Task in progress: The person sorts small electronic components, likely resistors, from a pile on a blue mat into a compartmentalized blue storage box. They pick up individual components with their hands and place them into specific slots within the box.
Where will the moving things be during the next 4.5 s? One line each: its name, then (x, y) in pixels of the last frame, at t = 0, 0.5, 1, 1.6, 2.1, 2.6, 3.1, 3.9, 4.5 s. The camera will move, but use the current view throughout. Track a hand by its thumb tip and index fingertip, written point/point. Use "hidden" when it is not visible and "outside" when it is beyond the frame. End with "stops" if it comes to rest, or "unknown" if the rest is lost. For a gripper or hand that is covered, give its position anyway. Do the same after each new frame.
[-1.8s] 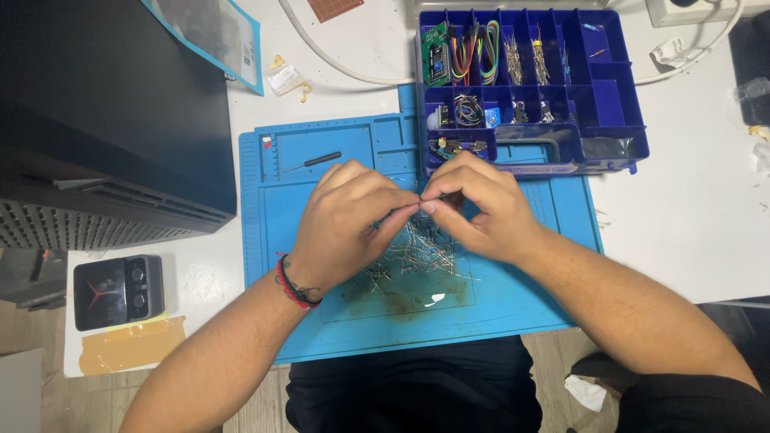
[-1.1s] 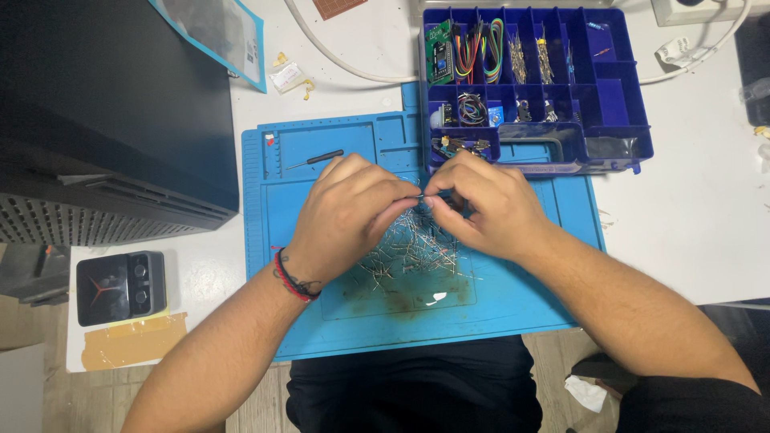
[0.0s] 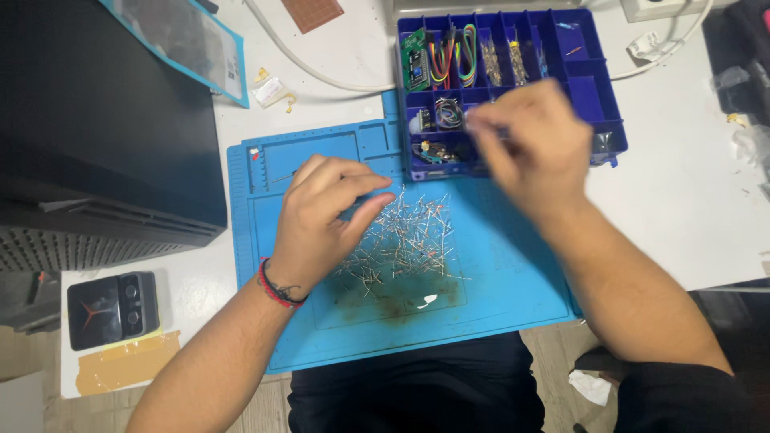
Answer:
small resistor with wire leads: hidden hidden hidden (395, 214) (404, 208) stops
left hand: (392, 197)/(389, 185) (403, 225)/(399, 207) (389, 229)/(388, 219) (385, 216)/(382, 218) (393, 213)/(396, 208) (404, 214)/(405, 212) (406, 215)/(407, 207) (401, 213)/(406, 209) (397, 211)/(406, 208)
right hand: (475, 117)/(474, 115) (532, 57)/(546, 42) (465, 133)/(461, 126) (410, 219)/(415, 211) (413, 205)/(413, 204) stops

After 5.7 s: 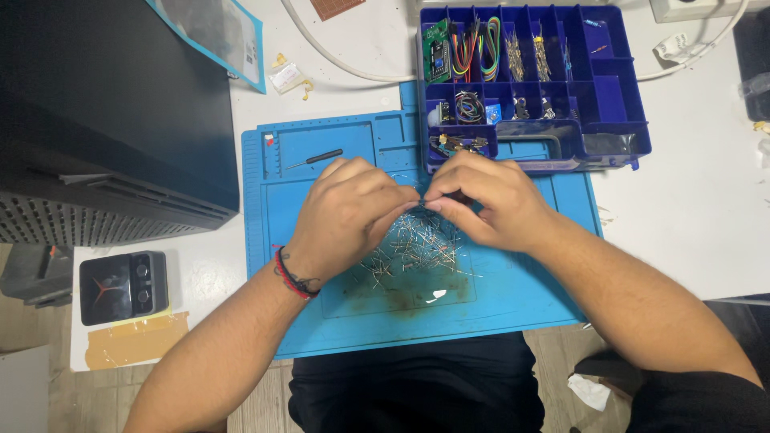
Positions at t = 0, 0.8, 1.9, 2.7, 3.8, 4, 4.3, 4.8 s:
left hand: (407, 200)/(419, 196) (415, 206)/(419, 195) (401, 182)/(404, 176) (396, 187)/(391, 177) (392, 188)/(389, 183) (389, 188)/(383, 188) (390, 185)/(382, 184) (414, 198)/(417, 192)
right hand: (429, 196)/(429, 199) (416, 219)/(416, 159) (523, 71)/(552, 2) (478, 141)/(457, 133) (469, 151)/(442, 149) (467, 153)/(443, 153) (452, 175)/(429, 169) (426, 198)/(426, 195)

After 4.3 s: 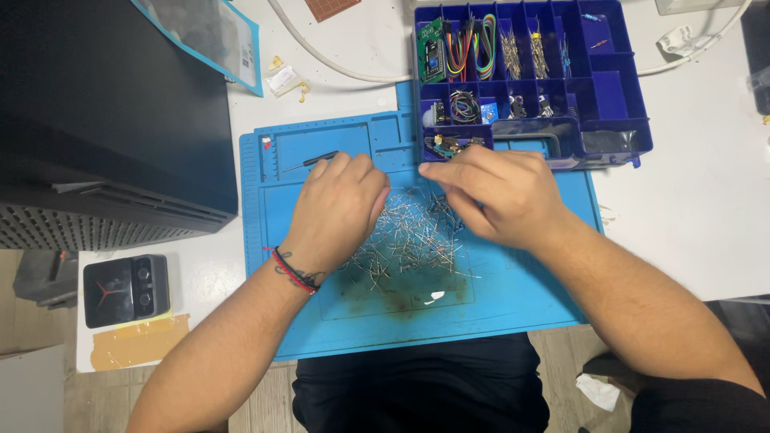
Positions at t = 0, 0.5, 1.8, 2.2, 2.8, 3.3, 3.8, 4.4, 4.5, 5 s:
small resistor with wire leads: hidden (416, 200) (422, 215) (422, 209) (415, 207) (423, 208) (422, 216) (429, 226) (429, 225) (423, 218)
left hand: (387, 187)/(379, 185) (408, 200)/(412, 194) (414, 213)/(421, 210) (412, 209)/(417, 208) (405, 205)/(405, 204) (416, 209)/(420, 198) (417, 211)/(422, 209) (426, 226)/(433, 226) (427, 225)/(434, 225) (420, 218)/(425, 218)
right hand: (446, 176)/(423, 171) (421, 200)/(421, 197) (424, 212)/(429, 216) (427, 208)/(436, 213) (424, 214)/(437, 208) (421, 211)/(431, 206) (421, 216)/(428, 219) (425, 236)/(436, 226) (425, 235)/(436, 225) (420, 223)/(429, 218)

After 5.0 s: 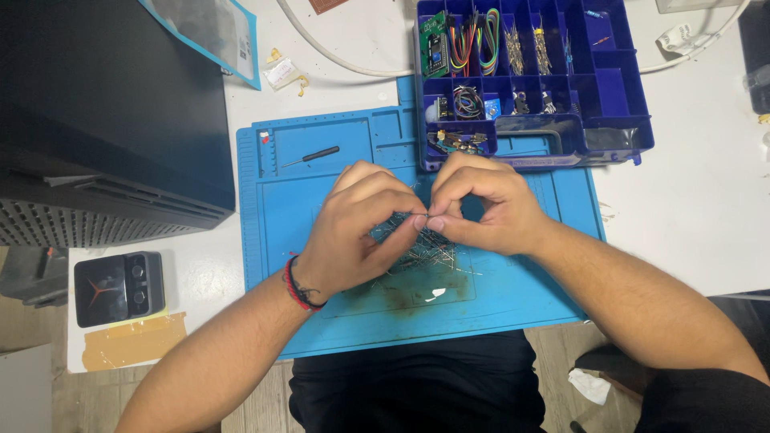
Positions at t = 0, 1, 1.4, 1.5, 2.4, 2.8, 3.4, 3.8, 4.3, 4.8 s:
small resistor with wire leads: (427, 215) (426, 196) (424, 201) (424, 202) (431, 202) hidden hidden hidden hidden hidden
left hand: (424, 215)/(429, 215) (411, 198)/(419, 201) (417, 203)/(422, 204) (417, 204)/(422, 205) (420, 207)/(425, 204) (416, 205)/(417, 197) (399, 183)/(404, 175) (397, 180)/(406, 179) (386, 171)/(400, 171) (386, 235)/(415, 189)
right hand: (423, 220)/(432, 215) (435, 203)/(441, 180) (427, 201)/(426, 200) (427, 199)/(426, 199) (445, 183)/(436, 175) (416, 229)/(416, 164) (500, 105)/(543, 34) (570, 61)/outside (608, 36)/outside (549, 76)/(569, 21)

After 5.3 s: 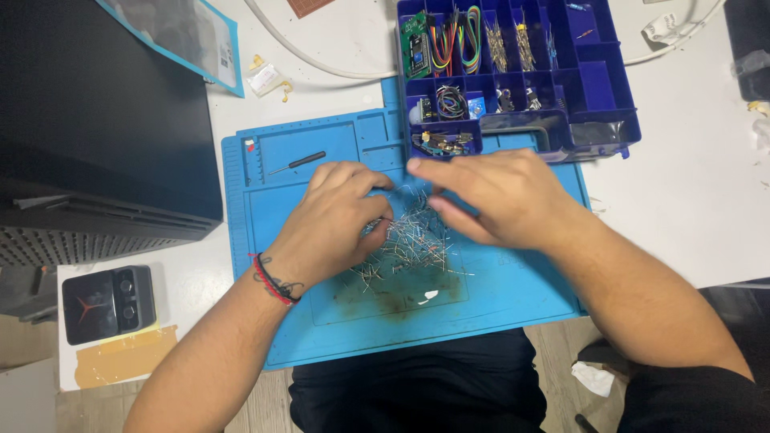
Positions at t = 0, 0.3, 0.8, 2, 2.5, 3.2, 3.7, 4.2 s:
small resistor with wire leads: hidden (398, 209) (402, 203) (411, 212) (411, 216) (412, 205) (413, 212) (416, 215)
left hand: (385, 224)/(383, 223) (388, 210)/(390, 211) (395, 207)/(395, 206) (405, 212)/(412, 212) (408, 218)/(418, 222) (403, 206)/(409, 203) (403, 210)/(409, 206) (403, 213)/(411, 211)
right hand: (434, 196)/(419, 167) (416, 228)/(410, 198) (412, 204)/(414, 199) (414, 207)/(415, 211) (413, 215)/(411, 215) (418, 202)/(419, 199) (414, 212)/(416, 209) (414, 218)/(420, 217)

